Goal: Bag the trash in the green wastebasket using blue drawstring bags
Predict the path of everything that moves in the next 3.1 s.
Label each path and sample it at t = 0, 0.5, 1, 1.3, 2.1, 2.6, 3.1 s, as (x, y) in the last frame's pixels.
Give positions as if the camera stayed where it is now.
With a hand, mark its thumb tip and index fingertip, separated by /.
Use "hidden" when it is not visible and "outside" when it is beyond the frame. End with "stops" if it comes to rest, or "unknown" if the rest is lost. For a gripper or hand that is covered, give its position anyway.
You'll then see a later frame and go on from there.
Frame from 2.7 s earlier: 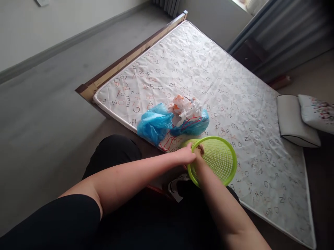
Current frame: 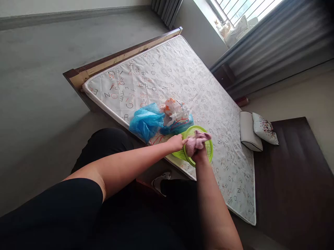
pink cloth: hidden (198, 110) (172, 112) (161, 123) stops

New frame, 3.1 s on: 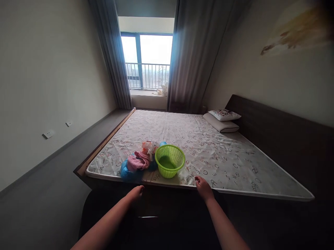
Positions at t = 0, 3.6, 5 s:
blue drawstring liner bag: (129, 172) (152, 173) (155, 191)
right hand: (197, 181)/(193, 179) (162, 175)/(160, 176) (161, 180)/(158, 173)

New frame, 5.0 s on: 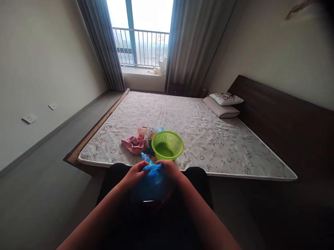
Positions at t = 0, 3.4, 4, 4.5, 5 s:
green mesh wastebasket: (167, 147) (167, 147) (167, 147) (168, 158) (166, 160)
blue drawstring liner bag: (151, 179) (166, 150) (166, 148) (169, 156) (167, 158)
right hand: (158, 170)/(155, 163) (184, 149)/(184, 147) (182, 142)/(180, 140) (182, 142)/(182, 144) (180, 144)/(181, 143)

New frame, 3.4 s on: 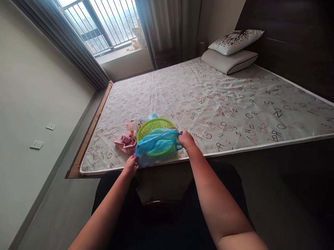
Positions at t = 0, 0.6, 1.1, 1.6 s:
green mesh wastebasket: (156, 135) (156, 135) (160, 154) (159, 155)
blue drawstring liner bag: (157, 144) (155, 142) (160, 151) (159, 153)
right hand: (178, 136)/(178, 133) (173, 130)/(170, 126) (171, 130)/(172, 132) (170, 133)/(172, 131)

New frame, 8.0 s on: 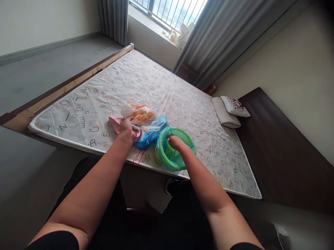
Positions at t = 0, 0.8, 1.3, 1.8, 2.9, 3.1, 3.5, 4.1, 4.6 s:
white and orange plastic bag: (139, 115) (174, 149) (173, 152) stops
left hand: (136, 115)/(136, 114) (172, 136)/(171, 132) (168, 142)/(164, 140) unknown
right hand: (170, 139)/(167, 139) (178, 155)/(179, 145) unknown

